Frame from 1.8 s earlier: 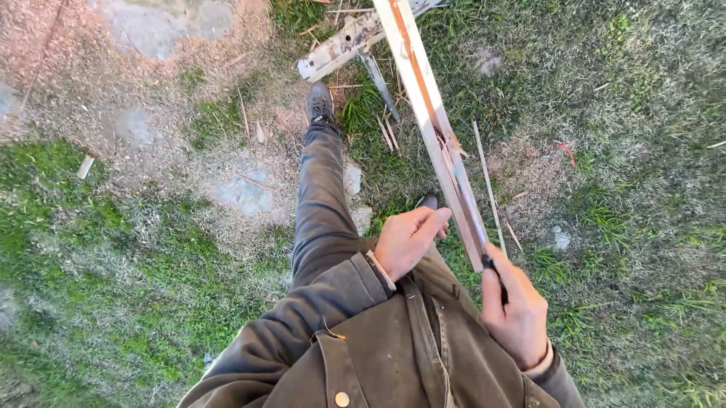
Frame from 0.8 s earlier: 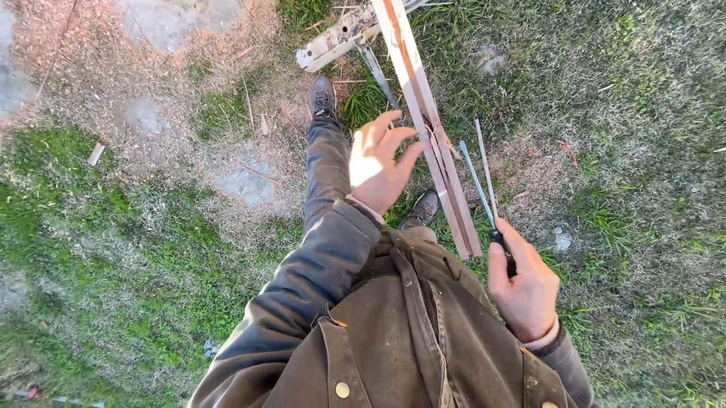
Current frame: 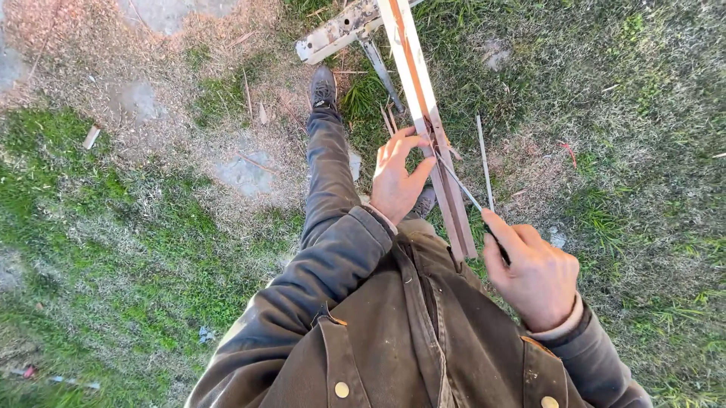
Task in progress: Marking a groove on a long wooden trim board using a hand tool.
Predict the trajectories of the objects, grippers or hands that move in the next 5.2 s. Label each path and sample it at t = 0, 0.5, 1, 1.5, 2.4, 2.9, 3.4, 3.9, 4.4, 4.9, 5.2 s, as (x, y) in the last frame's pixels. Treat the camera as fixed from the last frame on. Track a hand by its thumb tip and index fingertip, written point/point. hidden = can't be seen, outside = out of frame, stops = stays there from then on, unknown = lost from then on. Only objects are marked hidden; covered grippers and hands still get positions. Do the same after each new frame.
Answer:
black-handled flat screwdriver: (475, 207) (453, 221) (463, 203) (448, 172) (432, 135) (398, 53) (414, 91) (402, 60) (421, 116) (404, 59) (403, 58)
left hand: (431, 163)/(424, 144) (401, 145)/(399, 137) (423, 150)/(414, 123) (393, 132)/(387, 114) (388, 92)/(380, 72) (372, 31)/(370, 24) (370, 65)/(356, 56) (374, 41)/(366, 25) (363, 37)/(356, 19) (372, 47)/(368, 31) (371, 47)/(367, 33)
right hand: (488, 238)/(485, 215) (474, 254)/(471, 228) (473, 235)/(473, 208) (456, 203)/(459, 180) (438, 163)/(439, 138) (401, 103)/(402, 71) (424, 125)/(427, 97) (407, 100)/(413, 73) (426, 143)/(430, 117) (417, 107)/(419, 80) (417, 110)/(418, 83)

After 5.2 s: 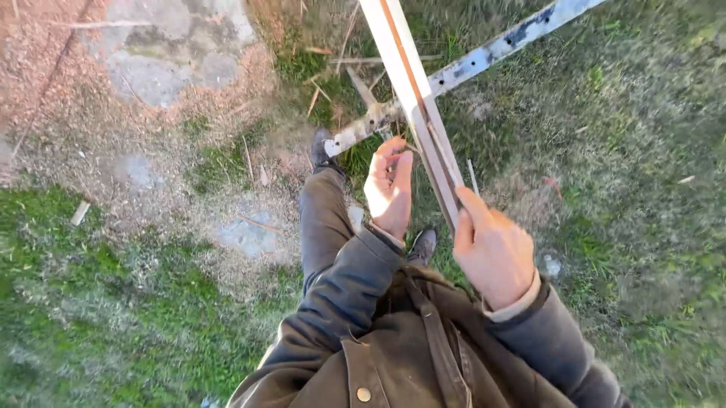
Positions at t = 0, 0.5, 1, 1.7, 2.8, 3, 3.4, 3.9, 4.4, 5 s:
black-handled flat screwdriver: (451, 179) (462, 209) (437, 154) (443, 180) (419, 95) (403, 47) (427, 106) (407, 46) (404, 116) (452, 234)
left hand: (408, 157)/(403, 143) (403, 150)/(395, 133) (421, 131)/(406, 121) (432, 161)/(423, 142) (404, 135)/(399, 126) (387, 109)/(383, 102) (376, 64)/(376, 68) (381, 46)/(380, 62) (343, 20)/(354, 45) (426, 197)/(433, 143)
right hand: (471, 226)/(468, 201) (473, 231)/(468, 206) (446, 193)/(445, 166) (448, 216)/(450, 185) (427, 120)/(425, 91) (412, 84)/(407, 50) (438, 147)/(436, 114) (417, 88)/(416, 57) (424, 168)/(417, 127) (454, 274)/(471, 245)

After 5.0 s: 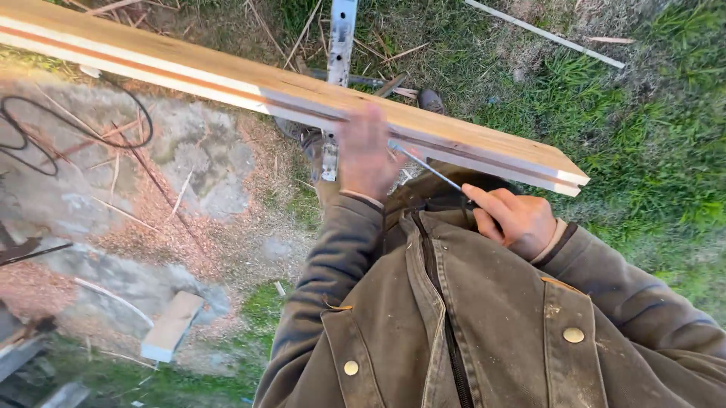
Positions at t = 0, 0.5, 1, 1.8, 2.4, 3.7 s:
black-handled flat screwdriver: (450, 184) (463, 201) (399, 145) (195, 156) outside outside
left hand: (417, 156)/(382, 112) (440, 179)/(441, 151) (400, 197)/(395, 193) (152, 269)/(154, 262) outside outside
right hand: (481, 209)/(470, 185) (500, 229)/(487, 208) (414, 186)/(413, 153) (219, 174)/(208, 145) outside outside

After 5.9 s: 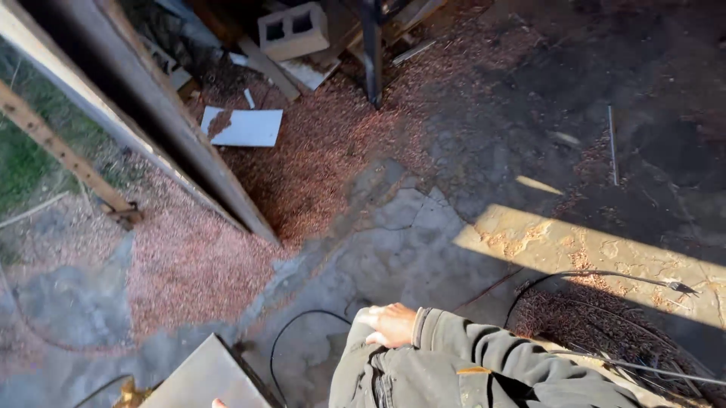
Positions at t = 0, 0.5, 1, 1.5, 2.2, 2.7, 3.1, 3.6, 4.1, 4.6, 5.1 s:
gray and orange corded plunge router: hidden hidden hidden hidden outside outside outside outside outside (652, 152) (557, 247)
left hand: (229, 369)/(199, 390) (408, 204)/(407, 205) (577, 145)/(551, 136) outside/(706, 103) outside outside outside outside outside outside outside/(677, 370)
right hand: (369, 340)/(359, 320) (406, 210)/(407, 186) (552, 126)/(542, 117) (705, 91)/(692, 91) outside outside outside outside outside (698, 134)/(687, 117) (552, 237)/(537, 223)

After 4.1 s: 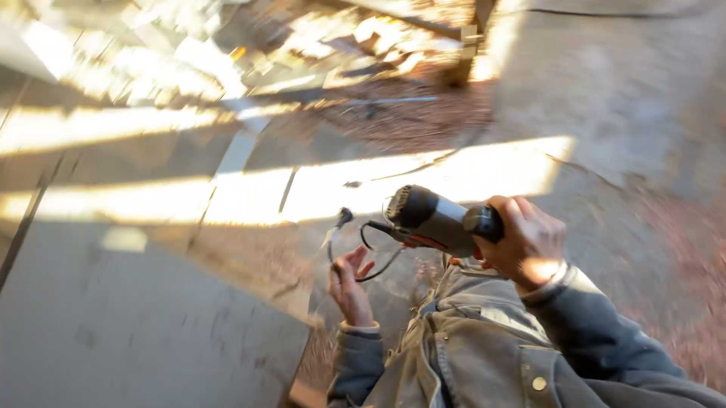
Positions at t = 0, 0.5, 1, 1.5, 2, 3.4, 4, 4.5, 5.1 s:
gray and orange corded plunge router: (442, 227) outside outside outside outside outside outside outside outside
left hand: (336, 262)/(354, 253) (560, 89)/(562, 92) outside outside outside outside outside outside outside
right hand: (476, 226)/(489, 208) outside outside outside outside outside outside outside outside

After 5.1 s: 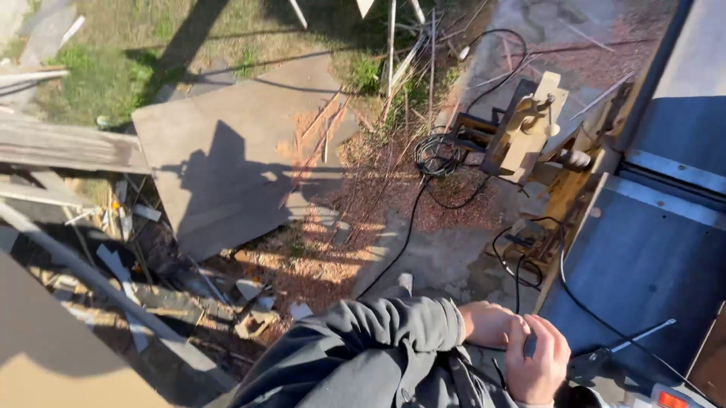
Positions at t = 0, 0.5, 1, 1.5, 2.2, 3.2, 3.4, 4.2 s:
left hand: (512, 341)/(522, 332) (372, 227)/(374, 218) (289, 136)/(296, 139) (261, 12)/(262, 40) outside outside outside outside
right hand: (517, 321)/(529, 320) (384, 230)/(390, 222) (296, 136)/(300, 126) (233, 8)/(228, 18) outside outside outside outside

